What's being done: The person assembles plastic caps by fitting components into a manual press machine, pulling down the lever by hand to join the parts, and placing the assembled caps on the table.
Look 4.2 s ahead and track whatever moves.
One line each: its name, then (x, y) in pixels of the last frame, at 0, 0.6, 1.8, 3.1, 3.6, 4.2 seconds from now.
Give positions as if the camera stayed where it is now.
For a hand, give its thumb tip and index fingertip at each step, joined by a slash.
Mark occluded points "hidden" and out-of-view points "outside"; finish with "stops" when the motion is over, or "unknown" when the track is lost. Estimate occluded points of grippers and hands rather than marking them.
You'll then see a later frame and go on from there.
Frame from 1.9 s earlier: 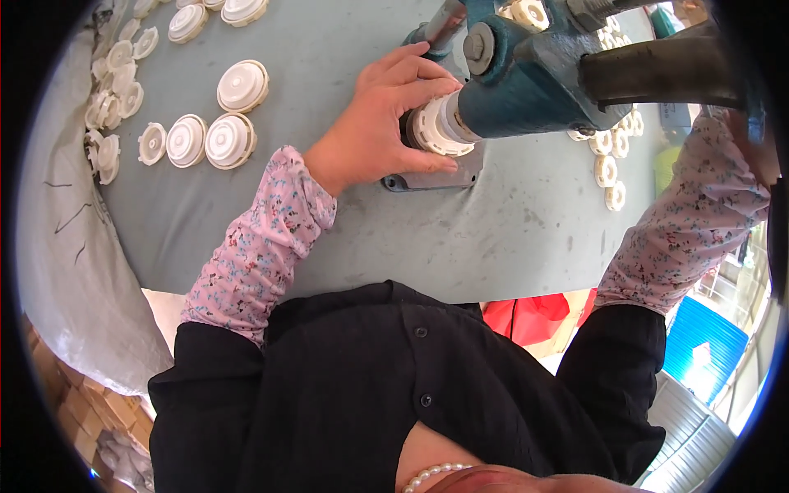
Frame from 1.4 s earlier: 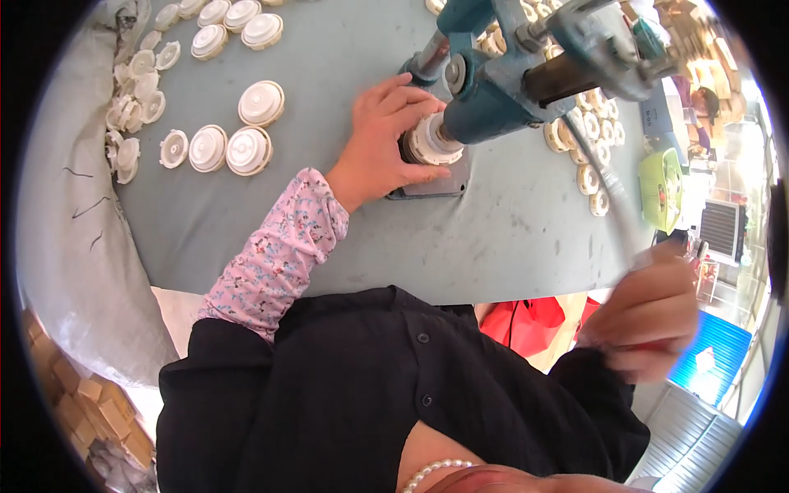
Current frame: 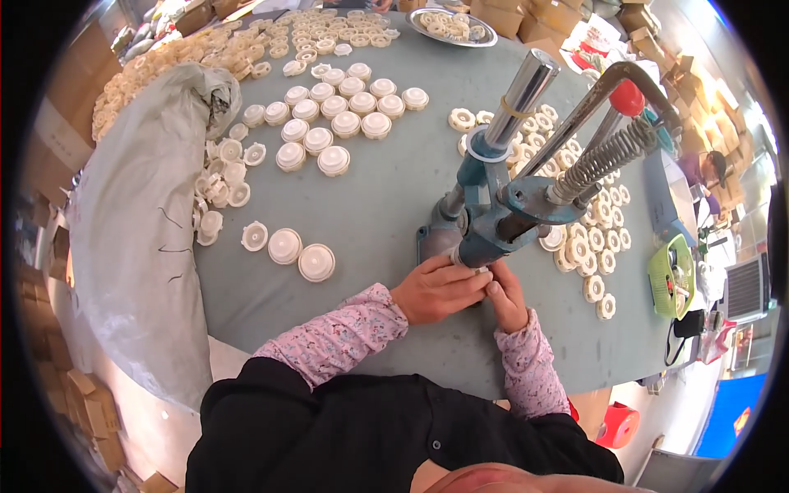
metal press lever with red knob: (609, 126) (609, 126) (609, 126) (609, 126) (588, 200) (546, 295)
white round plastic cap: (469, 263) (445, 262) (462, 266) (456, 262) (457, 258) (536, 256)
left hand: (468, 295)/(479, 291) (468, 269)/(457, 223) (474, 286)/(461, 227) (466, 284)/(448, 236) (470, 279)/(451, 238) (327, 263)/(316, 235)
right hand: (483, 287)/(476, 251) (454, 289)/(463, 255) (486, 286)/(492, 242) (477, 272)/(468, 244) unknown

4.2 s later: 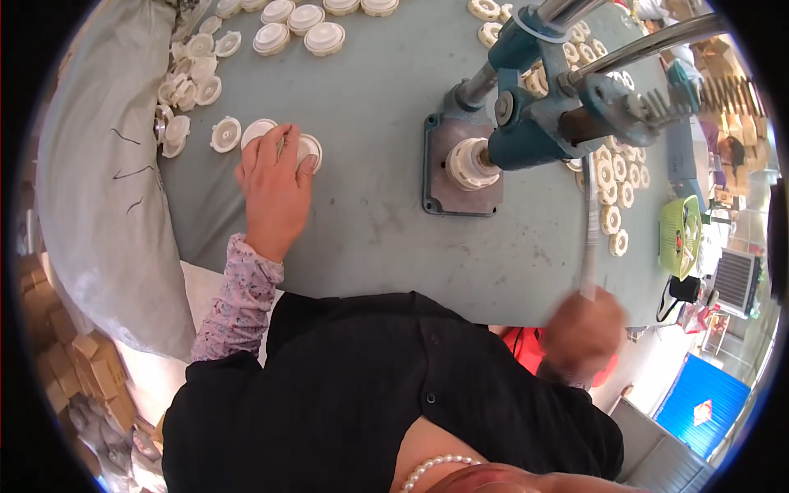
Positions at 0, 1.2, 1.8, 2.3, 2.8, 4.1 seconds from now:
metal press lever with red knob: (590, 228) (666, 57) hidden hidden hidden hidden
white round plastic cap: (304, 154) (471, 155) (480, 159) stops
left hand: (311, 161)/(297, 128) (475, 190)/(483, 153) (480, 190)/(485, 131) (474, 191)/(486, 132) (487, 187)/(480, 134) (470, 187)/(482, 134)
right hand: (549, 338)/(557, 329) (486, 185)/(495, 143) (491, 182)/(492, 138) (487, 186)/(491, 144) (499, 176)/(491, 136) (485, 185)/(499, 146)

